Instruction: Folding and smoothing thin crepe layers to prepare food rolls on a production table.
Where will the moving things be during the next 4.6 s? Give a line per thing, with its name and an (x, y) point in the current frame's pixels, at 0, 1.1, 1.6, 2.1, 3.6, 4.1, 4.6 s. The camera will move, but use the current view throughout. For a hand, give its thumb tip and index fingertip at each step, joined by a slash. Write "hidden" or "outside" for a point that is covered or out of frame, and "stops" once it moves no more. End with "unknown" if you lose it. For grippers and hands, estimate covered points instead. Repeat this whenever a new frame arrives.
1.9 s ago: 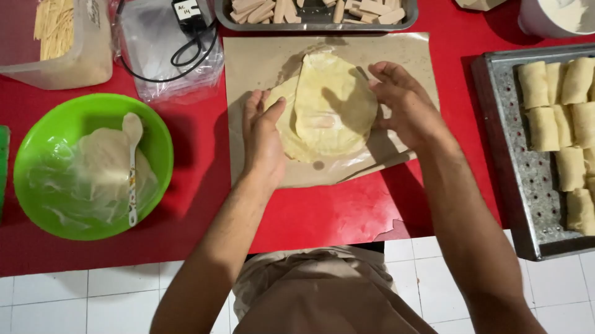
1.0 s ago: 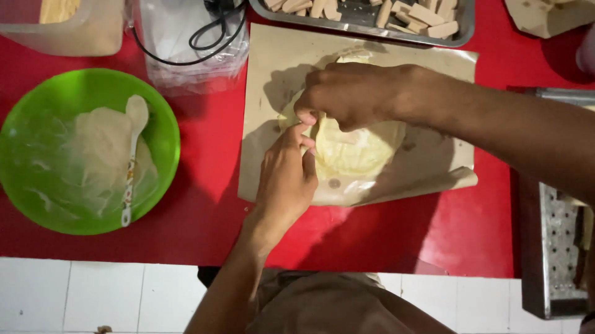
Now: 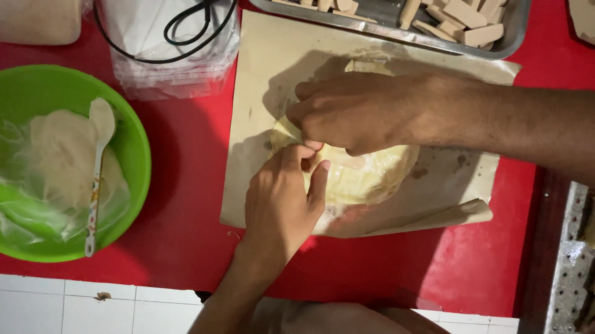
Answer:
yellow crepe with sausage filling: (364, 162) (373, 147) (374, 147) (375, 149) (377, 141) stops
left hand: (324, 164)/(311, 162) (326, 166)/(318, 171) (330, 165)/(321, 172) (337, 160)/(324, 167) (337, 141)/(328, 153) (337, 143)/(326, 156) (337, 148)/(324, 157)
right hand: (343, 139)/(332, 147) (355, 115)/(338, 128) (372, 107)/(360, 121) (375, 114)/(361, 132) (364, 118)/(372, 120) (407, 101)/(363, 107) (400, 94)/(361, 98)

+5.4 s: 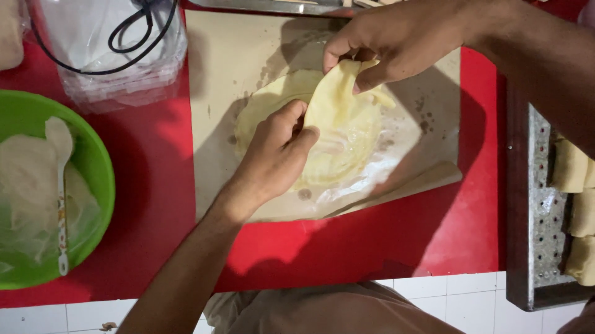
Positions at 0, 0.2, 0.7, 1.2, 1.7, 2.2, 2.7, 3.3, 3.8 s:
yellow crepe with sausage filling: (344, 116) (346, 116) (355, 120) (392, 124) (440, 125) (416, 112) (411, 107) (414, 101) (414, 101)
plain round yellow crepe: (270, 106) (270, 106) (270, 106) (270, 106) (270, 106) (270, 106) (270, 106) (270, 106) (311, 126)
left hand: (311, 131)/(305, 139) (315, 130)/(307, 142) (321, 132)/(318, 140) (360, 136)/(364, 139) (413, 140)/(407, 138) (409, 124)/(392, 100) (389, 144)/(369, 85) (252, 145)/(243, 117) (282, 168)/(286, 164)
right hand: (352, 90)/(336, 80) (357, 91)/(339, 83) (367, 99)/(349, 94) (405, 106)/(384, 98) (453, 105)/(425, 93) (422, 72)/(402, 67) (428, 69)/(408, 58) (326, 193)/(337, 179) (330, 172)/(333, 167)

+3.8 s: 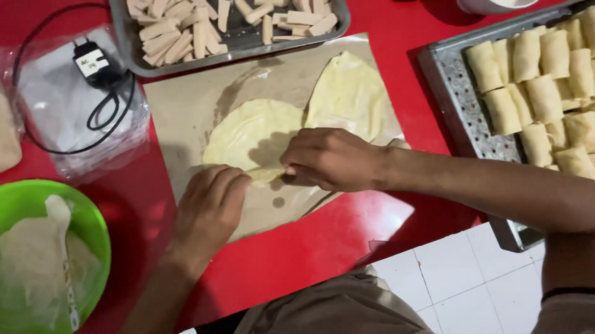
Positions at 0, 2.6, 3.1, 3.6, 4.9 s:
plain round yellow crepe: (256, 139) outside outside hidden hidden
left hand: (246, 183)/(249, 179) outside outside (318, 84)/(315, 83) (315, 116)/(297, 102)
right hand: (285, 173)/(288, 169) outside unknown

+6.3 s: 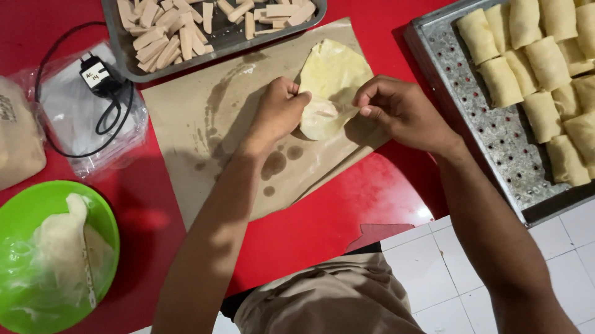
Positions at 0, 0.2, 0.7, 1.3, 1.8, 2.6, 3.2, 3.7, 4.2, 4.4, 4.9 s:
yellow crepe with sausage filling: (333, 87) (332, 85) (323, 75) (300, 48) (233, 88) (255, 132) (258, 134) (256, 129) (258, 123) (257, 122) (254, 127)
left hand: (317, 95)/(312, 97) (314, 91)/(309, 94) (305, 56)/(300, 65) (279, 20)/(277, 29) (203, 68)/(204, 79) (233, 163)/(232, 156) (237, 194)/(220, 170) (266, 178)/(263, 185) (282, 172)/(274, 172) (274, 166)/(274, 171) (257, 187)/(254, 188)
right hand: (359, 113)/(358, 110) (361, 106)/(361, 104) (368, 64)/(374, 58) (343, 28)/(353, 24) (264, 71)/(270, 61) (293, 159)/(292, 153) (298, 161)/(296, 152) (293, 171)/(304, 165) (291, 163)/(295, 162) (291, 167)/(293, 165) (302, 173)/(303, 168)

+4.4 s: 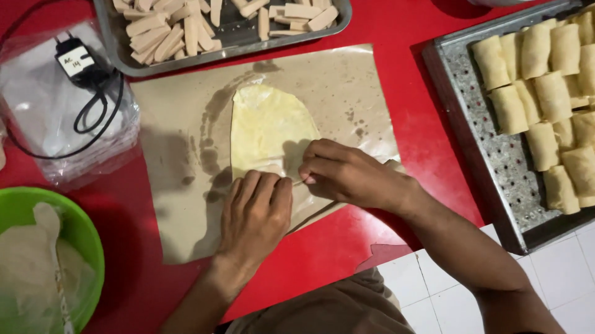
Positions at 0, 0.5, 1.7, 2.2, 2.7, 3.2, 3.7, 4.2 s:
yellow crepe with sausage filling: (271, 133) (268, 138) (270, 138) (271, 138) (272, 144) stops
left hand: (287, 182)/(285, 186) (267, 204)/(264, 206) (261, 173)/(250, 171) (263, 183)/(248, 176) (258, 192)/(243, 182) (257, 199)/(238, 194) (249, 201)/(241, 200) (250, 203)/(243, 202)
right hand: (303, 182)/(306, 181) (313, 189)/(315, 184) (346, 218)/(332, 213) (323, 173)/(293, 163) (279, 105)/(267, 115) (244, 92)/(243, 99) (248, 96)/(231, 99) (242, 96)/(225, 95)

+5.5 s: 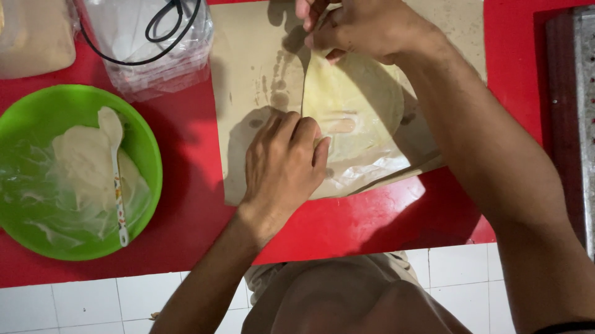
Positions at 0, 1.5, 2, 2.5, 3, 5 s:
yellow crepe with sausage filling: (351, 100) (351, 92) (347, 86) (347, 88) (342, 82) (330, 90)
left hand: (323, 139)/(309, 144) (384, 161)/(388, 165) (378, 131)/(386, 145) (379, 128)/(387, 143) (382, 114)/(393, 121) (337, 129)/(322, 125)
right hand: (321, 47)/(307, 27) (389, 24)/(395, 6) (382, 42)/(384, 53) (383, 40)/(386, 50) (378, 34)/(377, 40) (338, 38)/(351, 37)

